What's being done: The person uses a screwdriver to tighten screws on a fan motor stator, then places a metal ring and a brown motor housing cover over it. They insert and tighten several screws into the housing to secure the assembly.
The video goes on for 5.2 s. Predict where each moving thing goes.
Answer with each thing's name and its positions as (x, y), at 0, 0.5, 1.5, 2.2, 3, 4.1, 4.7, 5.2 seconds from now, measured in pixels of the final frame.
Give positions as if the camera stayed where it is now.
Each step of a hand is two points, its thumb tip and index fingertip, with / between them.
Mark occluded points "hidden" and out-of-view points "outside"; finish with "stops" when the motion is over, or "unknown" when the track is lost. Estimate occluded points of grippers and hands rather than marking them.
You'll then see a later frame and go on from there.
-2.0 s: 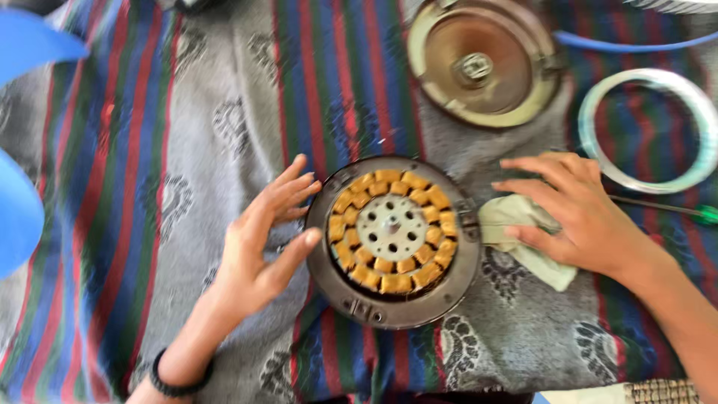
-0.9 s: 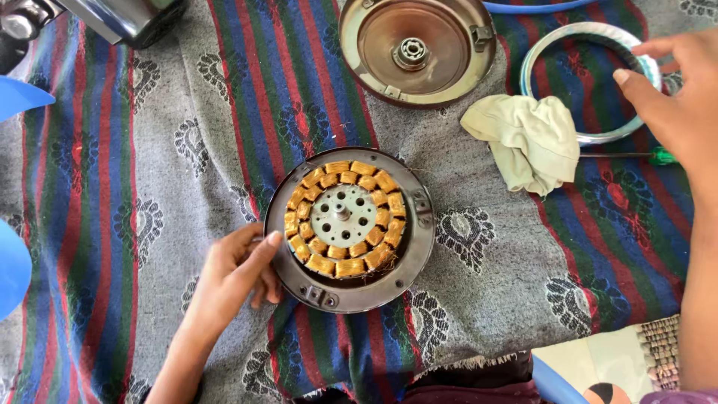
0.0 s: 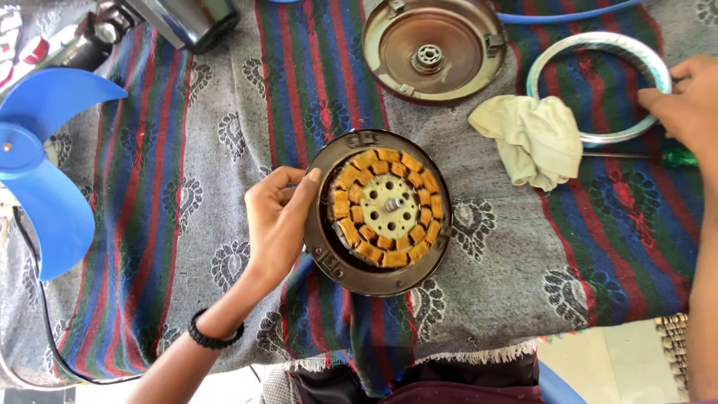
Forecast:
motor housing with copper stator and shaft: (379, 212) (403, 181) (438, 215) (426, 218) (415, 208) (412, 202) (412, 195) (411, 208)
shiny metal ring: (598, 89) (596, 92) (700, 223) (441, 258) (432, 262) (411, 246) (387, 189) (402, 239)
left hand: (313, 177)/(319, 188) (343, 138)/(351, 141) (368, 228)/(362, 182) (346, 279)/(343, 188) (360, 229)/(345, 181) (359, 184)/(343, 178) (358, 176)/(345, 172) (356, 190)/(344, 184)
right hand: (639, 96)/(665, 88) (636, 101)/(659, 79) (689, 191)/outside (478, 182)/(488, 148) (470, 184)/(473, 149) (494, 128)/(486, 163) (485, 123)/(469, 145) (477, 133)/(481, 168)

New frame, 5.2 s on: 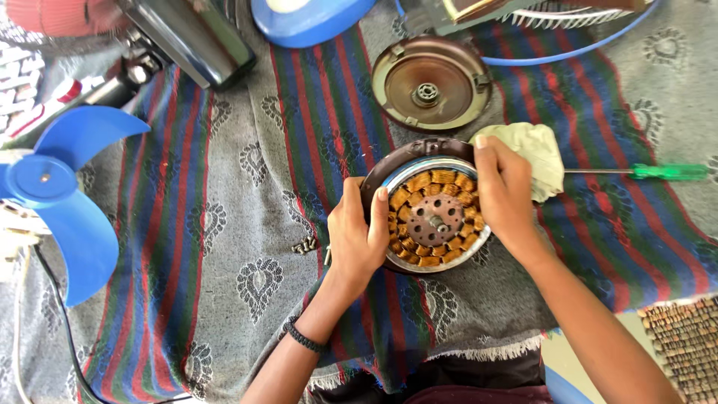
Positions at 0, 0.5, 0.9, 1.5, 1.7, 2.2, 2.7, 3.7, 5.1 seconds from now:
motor housing with copper stator and shaft: (429, 208) (433, 203) (432, 208) (429, 206) (422, 192) (409, 167) (416, 168) (416, 168) (422, 174)
shiny metal ring: (435, 215) (442, 202) stops
brown motor housing cover: (431, 84) (434, 78) (438, 79) (575, 3) (556, 37) (402, 87) (384, 124) (407, 114) (413, 127)
left hand: (383, 190)/(370, 187) (379, 187)/(379, 193) (363, 189)/(386, 196) (356, 180)/(380, 172) (346, 175)/(376, 167) (340, 173)/(380, 179) (345, 162)/(311, 111) (365, 137)/(391, 96) (343, 115)/(354, 118)
right hand: (483, 142)/(487, 172) (477, 83)/(502, 76) (487, 83)/(486, 80) outside (645, 43)/(668, 5) (462, 64)/(446, 46) (416, 99)/(385, 94) (448, 114)/(417, 99) (462, 71)/(436, 87)

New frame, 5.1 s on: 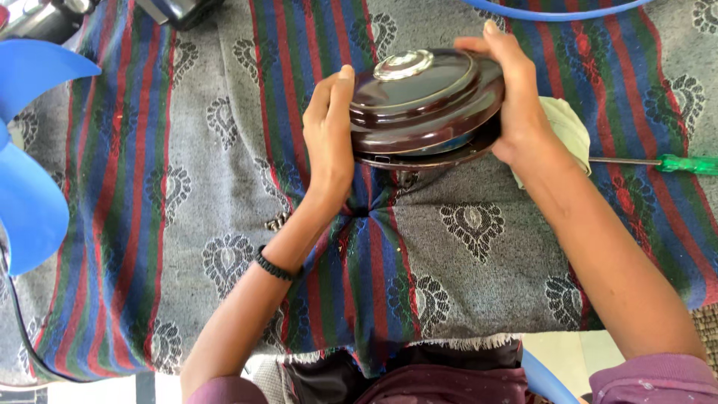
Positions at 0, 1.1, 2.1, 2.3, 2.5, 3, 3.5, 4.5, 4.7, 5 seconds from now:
motor housing with copper stator and shaft: (426, 157) hidden (379, 190) (386, 206) (384, 207) (384, 210) (386, 199) stops
shiny metal ring: (438, 148) hidden (374, 180) (386, 200) (383, 204) (384, 209) (384, 205) (384, 198) stops
brown motor housing cover: (422, 101) (381, 178) (513, 49) (503, 60) (499, 64) (521, 62) (420, 191) (394, 126) (393, 135) (391, 155)
left hand: (340, 79)/(352, 82) (322, 184)/(313, 155) (343, 135)/(334, 132) (351, 159)/(338, 138) (347, 156)/(337, 137) (343, 156)/(336, 138) (293, 166)/(336, 124) (262, 102)/(333, 103) (266, 121)/(332, 113) (275, 142)/(331, 120)
right hand: (494, 36)/(455, 51) (456, 143)/(433, 120) (598, 20)/(569, 7) (573, 30)/(551, 25) (563, 34)/(548, 37) (610, 27)/(602, 17) (515, 139)/(492, 131) (477, 88)/(429, 113) (475, 87)/(425, 114) (468, 111)/(421, 126)

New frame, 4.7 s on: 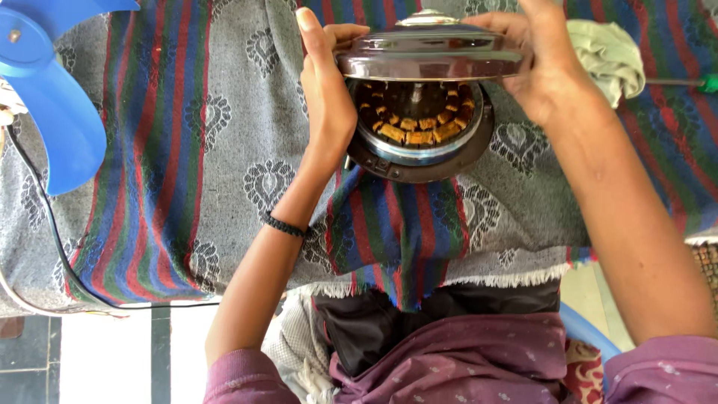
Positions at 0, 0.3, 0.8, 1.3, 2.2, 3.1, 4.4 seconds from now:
brown motor housing cover: (430, 48) (426, 75) (419, 108) (407, 115) (414, 114) (413, 119) (405, 106)
left hand: (299, 19)/(362, 32) (307, 48)/(360, 43) (310, 72)/(358, 59) (345, 105)/(339, 70) (376, 210)/(330, 88) (370, 210)/(321, 96) (364, 189)/(340, 98)
right hand: outside/(462, 32) (513, 15)/(457, 45) (529, 40)/(457, 51) (459, 93)/(450, 58) (471, 118)/(485, 66) (478, 110)/(476, 66) (373, 129)/(354, 77)

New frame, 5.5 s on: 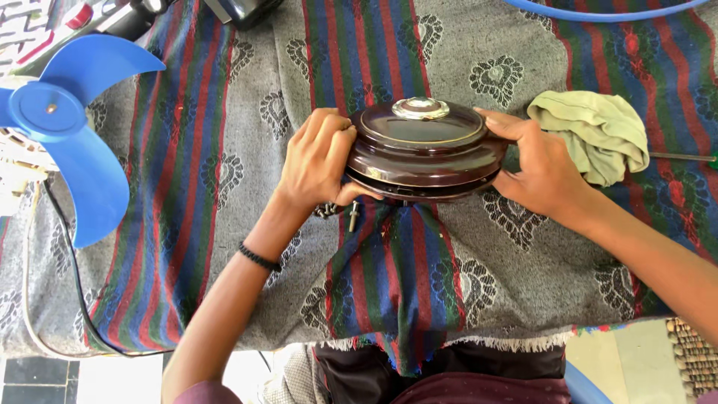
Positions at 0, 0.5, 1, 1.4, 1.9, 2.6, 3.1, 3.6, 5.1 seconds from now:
motor housing with copper stator and shaft: (422, 194) (415, 50) (412, 49) (413, 48) (411, 55) (460, 132) (461, 143) (466, 125) (466, 125)
brown motor housing cover: (424, 141) outside outside outside (412, 119) (456, 197) (457, 203) (461, 192) (461, 192)
left hand: (380, 188)/(348, 130) (358, 14)/(327, 45) (350, 0)/(337, 43) (345, 5)/(336, 44) (340, 39)/(344, 78) (405, 311)/(389, 300) (407, 397)/(400, 384) (337, 242)/(309, 202) (319, 240)/(325, 224)
right hand: (479, 163)/(498, 124) (489, 22)/(478, 12) outside/(491, 24) outside/(485, 22) (478, 35)/(469, 66) (536, 144)/(535, 152) (519, 171)/(517, 171) (482, 249)/(481, 216) (544, 256)/(541, 242)

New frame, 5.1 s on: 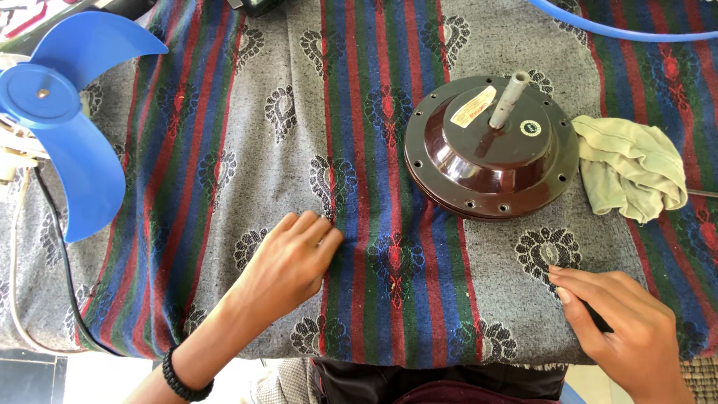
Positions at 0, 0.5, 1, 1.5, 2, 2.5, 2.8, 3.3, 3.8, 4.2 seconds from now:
long metal bolt: hidden (422, 199) (464, 192) (337, 151) stops
small metal screw: hidden hidden hidden hidden (324, 220) hidden hidden hidden (458, 211) (458, 211)
left hand: (322, 259)/(330, 242) (414, 206)/(423, 182) (462, 192)/(470, 170) (320, 160)/(307, 150) (317, 231)/(320, 226) (378, 260)/(390, 245) (510, 251)/(530, 218) (456, 229)/(482, 212) (463, 235)/(431, 128) (465, 228)/(401, 111)
right hand: (562, 291)/(559, 276) (561, 291)/(559, 282) (557, 288)/(556, 281) (560, 286)/(556, 277) (558, 287)/(558, 276) (533, 250)/(510, 243) (528, 230)/(497, 223) (530, 180)/(511, 149) (607, 113)/(592, 125) (595, 137)/(575, 163)

